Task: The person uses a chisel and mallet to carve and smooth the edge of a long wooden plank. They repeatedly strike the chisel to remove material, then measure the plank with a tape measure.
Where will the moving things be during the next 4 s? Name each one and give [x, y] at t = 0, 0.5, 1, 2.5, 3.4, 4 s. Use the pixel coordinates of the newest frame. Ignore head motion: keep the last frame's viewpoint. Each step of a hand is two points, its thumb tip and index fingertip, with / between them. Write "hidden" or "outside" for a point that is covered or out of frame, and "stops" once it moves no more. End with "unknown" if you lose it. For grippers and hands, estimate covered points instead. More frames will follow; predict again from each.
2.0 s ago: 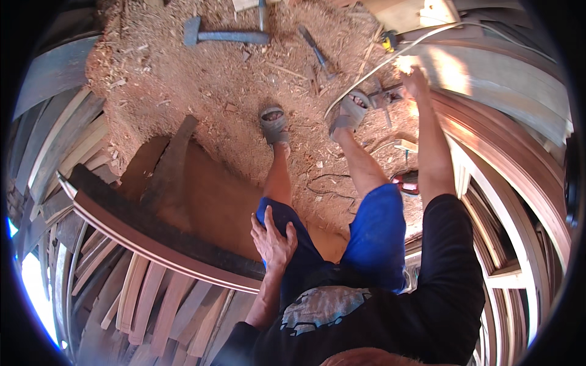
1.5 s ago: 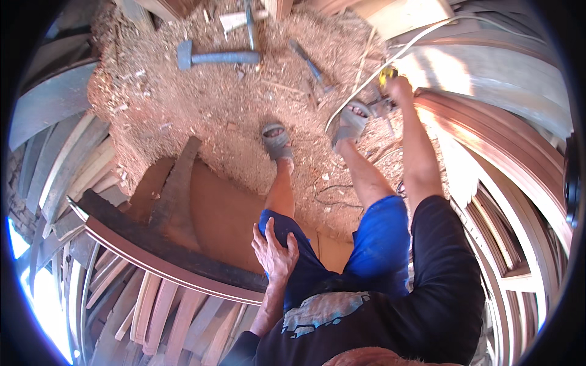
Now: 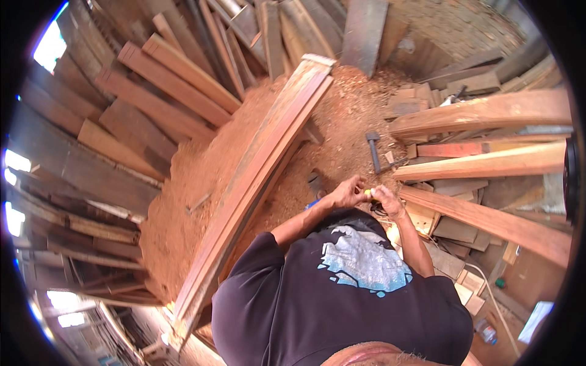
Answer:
yellow and black tape measure: [369, 193] [317, 161] [305, 149] [279, 127] [282, 129] [262, 123]
long reddish wooden plank: [249, 185] [249, 185] [249, 185] [224, 227] [224, 217] [207, 215]
left hand: [369, 194]/[365, 183] [315, 159]/[316, 165] [261, 164]/[262, 169] [246, 207]/[255, 207] [250, 198]/[259, 196] [232, 180]/[244, 184]
right hand: [373, 191]/[372, 196] [311, 167]/[315, 157] [302, 155]/[301, 149] [275, 133]/[279, 125] [278, 133]/[281, 127] [256, 125]/[261, 125]

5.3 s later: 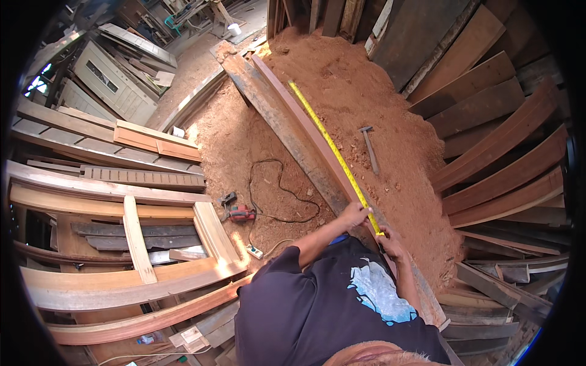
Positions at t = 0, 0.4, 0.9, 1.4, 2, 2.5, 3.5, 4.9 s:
yellow and black tape measure: [381, 236] [395, 261] [385, 239] [366, 212] [395, 251] [429, 329] [429, 334] [361, 306]
left hand: [371, 208]/[370, 212] [344, 148]/[343, 156] [322, 131]/[322, 139] [323, 145]/[324, 149] [358, 192]/[356, 193] [390, 234]/[387, 235] [391, 238]/[388, 240] [338, 272]/[340, 269]
right hand: [378, 237]/[379, 229] [394, 262]/[395, 252] [382, 240]/[384, 233] [360, 212]/[365, 205] [391, 254]/[398, 245] [426, 332]/[433, 324] [429, 338]/[434, 330] [359, 309]/[359, 301]

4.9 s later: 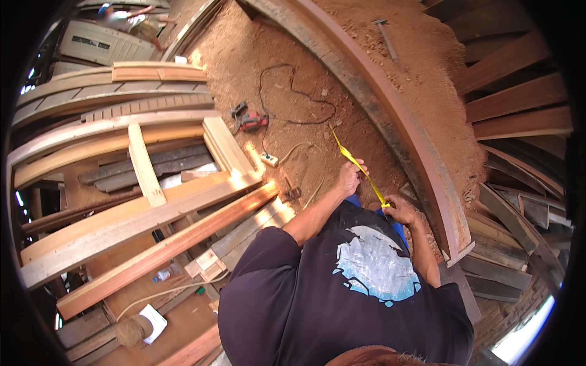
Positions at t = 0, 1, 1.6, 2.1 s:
yellow and black tape measure: [386, 207] [325, 190] [309, 228] hidden
left hand: [359, 164]/[361, 161] [328, 185]/[328, 181] [308, 235]/[302, 229] [343, 186]/[340, 184]
right hand: [384, 210]/[384, 201] [329, 189]/[331, 173] [402, 163]/[406, 156] [441, 226]/[453, 215]

